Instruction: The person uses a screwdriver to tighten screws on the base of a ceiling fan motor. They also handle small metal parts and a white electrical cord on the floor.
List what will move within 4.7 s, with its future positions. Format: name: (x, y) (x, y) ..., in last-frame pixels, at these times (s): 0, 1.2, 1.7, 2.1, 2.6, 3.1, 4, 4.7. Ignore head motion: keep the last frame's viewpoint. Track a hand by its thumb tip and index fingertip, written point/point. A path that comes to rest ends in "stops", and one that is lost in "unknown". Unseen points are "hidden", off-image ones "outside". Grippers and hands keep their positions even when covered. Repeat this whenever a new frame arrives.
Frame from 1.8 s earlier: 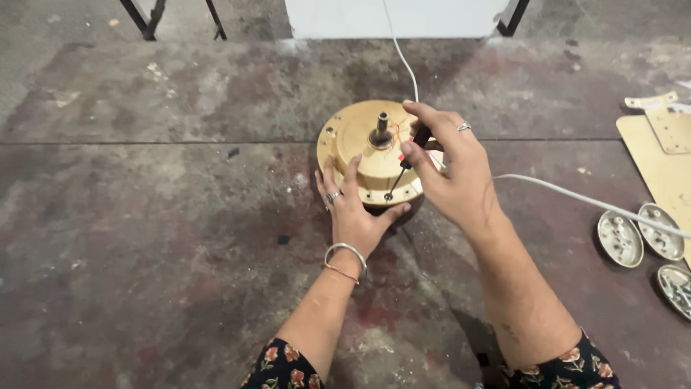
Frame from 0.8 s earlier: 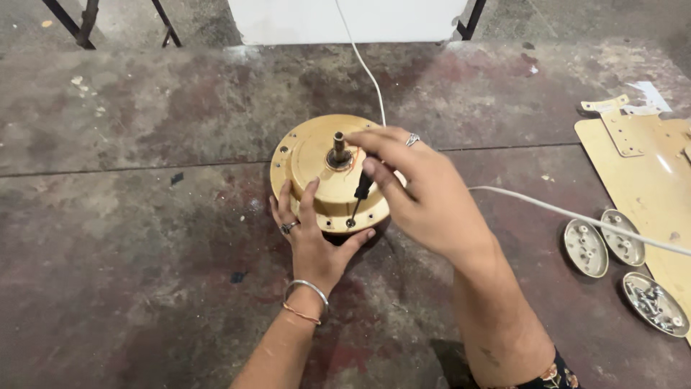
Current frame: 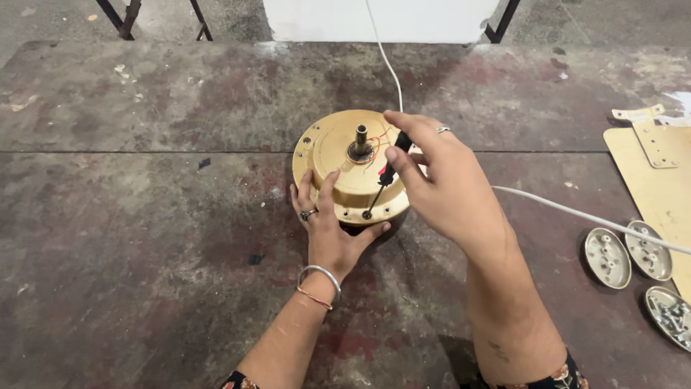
left hand: (388, 229)/(333, 173) (387, 228)/(334, 173) (388, 227)/(335, 174) (386, 228)/(334, 174) (390, 226)/(335, 171) (393, 227)/(336, 172) (389, 224)/(348, 176) (380, 214)/(369, 193)
right hand: (389, 151)/(389, 111) (387, 149)/(385, 107) (378, 144)/(370, 111) (379, 144)/(370, 114) (371, 158)/(366, 118) (366, 161)/(363, 127) (389, 165)/(382, 132) (372, 150)/(375, 115)

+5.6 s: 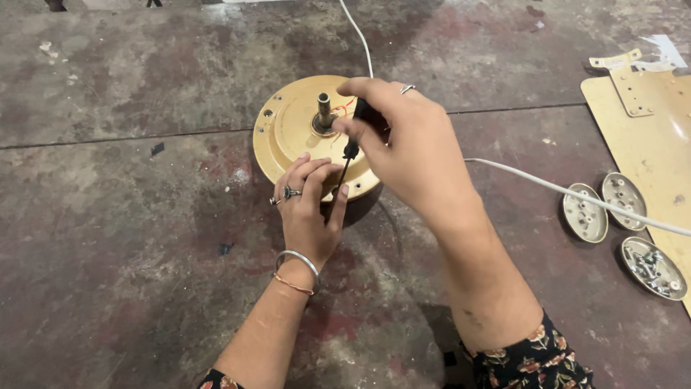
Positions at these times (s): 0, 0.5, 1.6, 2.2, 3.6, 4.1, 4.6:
black-handled screwdriver: (352, 146) (347, 139) (348, 154) (346, 164) (360, 145) (346, 151) (340, 152)
left hand: (344, 189)/(336, 170) (347, 191)/(336, 169) (346, 188)/(335, 167) (347, 189)/(336, 168) (359, 202)/(330, 163) stops
right hand: (339, 125)/(341, 85) (315, 141)/(313, 95) (352, 141)/(330, 101) (339, 146)/(327, 102) (335, 147)/(336, 89) (340, 135)/(329, 88) (331, 135)/(317, 94)

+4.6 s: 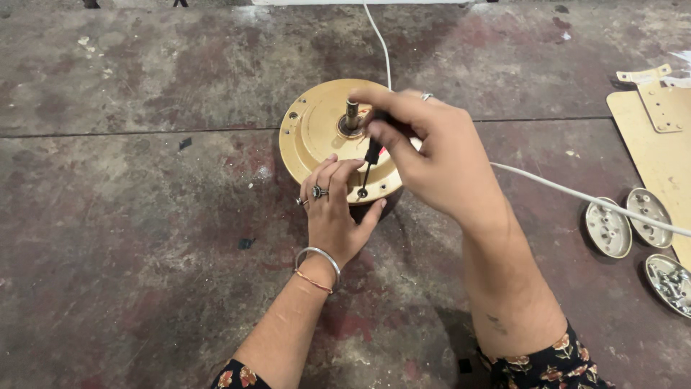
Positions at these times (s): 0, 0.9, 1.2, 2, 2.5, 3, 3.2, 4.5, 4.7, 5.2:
black-handled screwdriver: (374, 151) (381, 153) (372, 152) (374, 150) (376, 143) (377, 130) (371, 133) (376, 150) (374, 146) (367, 142)
left hand: (381, 203)/(357, 163) (380, 202)/(358, 163) (382, 203)/(357, 162) (381, 201)/(358, 162) (389, 152)/(362, 130) (374, 147)/(373, 131) (379, 147)/(355, 125) (367, 174)/(364, 158) (372, 165)/(360, 130) (360, 150)/(348, 130)
right hand: (365, 135)/(355, 94) (379, 128)/(370, 96) (372, 131)/(356, 94) (368, 128)/(353, 78) (381, 116)/(357, 103) (396, 129)/(371, 99) (375, 131)/(371, 99) (375, 128)/(379, 108) (378, 131)/(374, 99) (357, 134)/(372, 104)

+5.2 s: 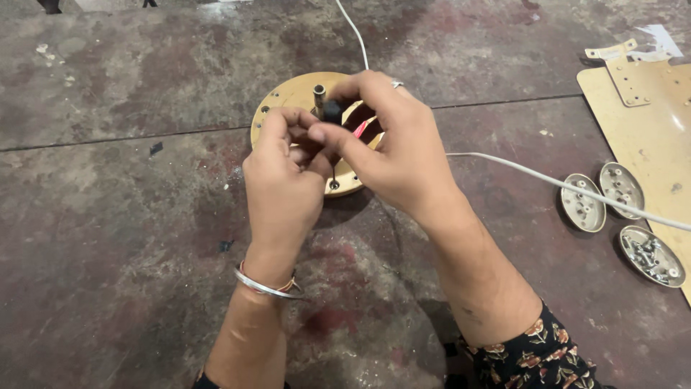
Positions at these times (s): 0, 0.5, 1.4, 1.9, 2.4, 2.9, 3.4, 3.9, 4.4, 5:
black-handled screwdriver: (333, 135) (337, 137) (341, 155) (334, 155) (331, 134) (343, 136) (332, 129) stops
left hand: (328, 143)/(314, 124) (329, 150)/(335, 117) (356, 161)/(341, 130) (353, 158)/(333, 120) (340, 155)/(330, 114) (329, 151)/(327, 106) (331, 152)/(290, 87) (339, 154)/(321, 105) (337, 151)/(332, 111) (337, 145)/(331, 109)
right hand: (320, 127)/(333, 95) (322, 127)/(340, 94) (334, 135)/(340, 107) (327, 136)/(333, 103) (313, 142)/(343, 112) (313, 136)/(356, 111) (322, 143)/(338, 110) (321, 134)/(339, 103) (325, 134)/(350, 97) (340, 130)/(331, 99)

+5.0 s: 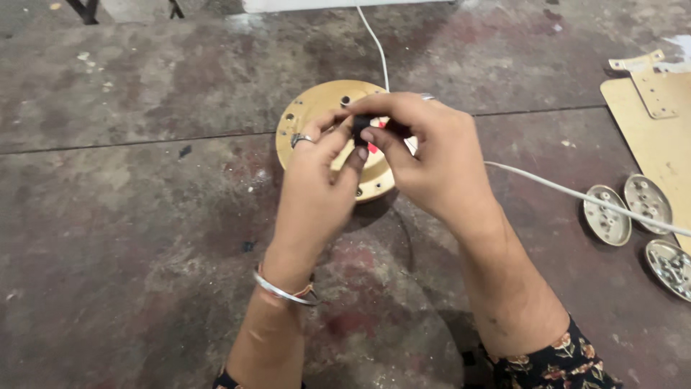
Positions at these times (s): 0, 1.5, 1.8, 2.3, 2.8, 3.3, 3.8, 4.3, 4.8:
black-handled screwdriver: (361, 135) (367, 159) (365, 158) (369, 147) (385, 150) (475, 239) (472, 245) (447, 253) (468, 247)
round golden ceiling fan motor: (342, 140) (342, 140) (342, 140) (342, 140) (342, 140) (345, 141) (326, 144) (337, 148) (342, 140)
left hand: (363, 146)/(360, 112) (377, 168)/(354, 110) (378, 178)/(347, 107) (352, 168)/(345, 134) (330, 199)/(334, 131) (329, 185)/(320, 141) (378, 208)/(368, 170) (399, 202)/(379, 170) (390, 212)/(352, 200)
right hand: (368, 131)/(362, 102) (353, 142)/(379, 116) (351, 146)/(374, 120) (356, 166)/(368, 128) (360, 158)/(371, 143) (385, 217)/(362, 185) (386, 205)/(396, 150) (365, 251)/(366, 234) (386, 215)/(385, 199)

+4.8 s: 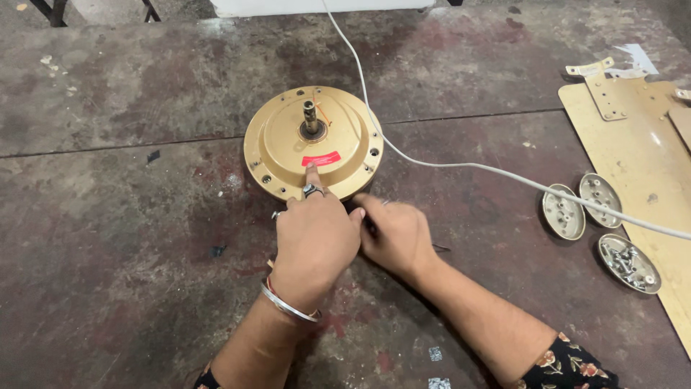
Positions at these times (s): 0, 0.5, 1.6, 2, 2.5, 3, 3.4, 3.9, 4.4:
black-handled screwdriver: (437, 247) (439, 248) (428, 237) (436, 242) (436, 243) (435, 245) (431, 245) (433, 248) (446, 244)
round golden ceiling fan motor: (313, 145) (316, 146) (318, 158) stops
left hand: (361, 216)/(324, 204) (356, 218)/(317, 204) (656, 233)/(680, 224) (649, 226)/(668, 218) (646, 226)/(652, 222) (640, 222)/(644, 220) (659, 237)/(663, 238) (654, 244)/(654, 240) (638, 261)/(630, 265)
right hand: (358, 218)/(357, 202) (365, 223)/(366, 185) (368, 215)/(356, 171) (377, 221)/(372, 186) (379, 224)/(368, 186) (377, 226)/(368, 185) (373, 229)/(366, 184) (371, 233)/(359, 188) (364, 224)/(369, 180)

